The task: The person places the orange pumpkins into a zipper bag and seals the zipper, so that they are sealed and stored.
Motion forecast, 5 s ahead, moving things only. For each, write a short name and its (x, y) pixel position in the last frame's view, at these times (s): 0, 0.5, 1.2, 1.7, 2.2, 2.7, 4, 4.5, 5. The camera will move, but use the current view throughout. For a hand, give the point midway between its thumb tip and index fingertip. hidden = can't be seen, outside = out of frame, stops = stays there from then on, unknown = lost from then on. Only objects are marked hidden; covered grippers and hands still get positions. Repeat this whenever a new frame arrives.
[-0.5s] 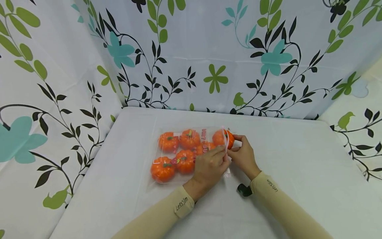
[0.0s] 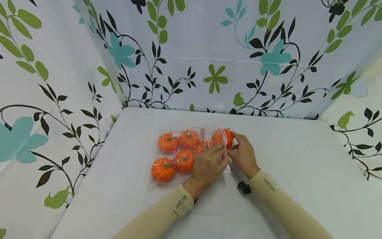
small orange pumpkin: (223, 139) (220, 144) (226, 150) (229, 140) (224, 139) (220, 141) (204, 141) (207, 141) (209, 139)
right hand: (224, 140) (222, 144) (225, 150) (229, 142) (224, 140) (220, 141) (214, 151) (218, 151) (219, 159)

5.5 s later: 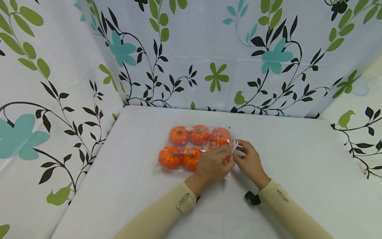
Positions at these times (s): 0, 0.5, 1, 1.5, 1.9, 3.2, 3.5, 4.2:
left hand: (228, 154) (228, 160) (226, 149) (221, 161) (224, 183) (227, 187) (225, 186) (223, 190)
right hand: (229, 147) (225, 150) (238, 144) (236, 155) (233, 175) (226, 182) (227, 179) (226, 165)

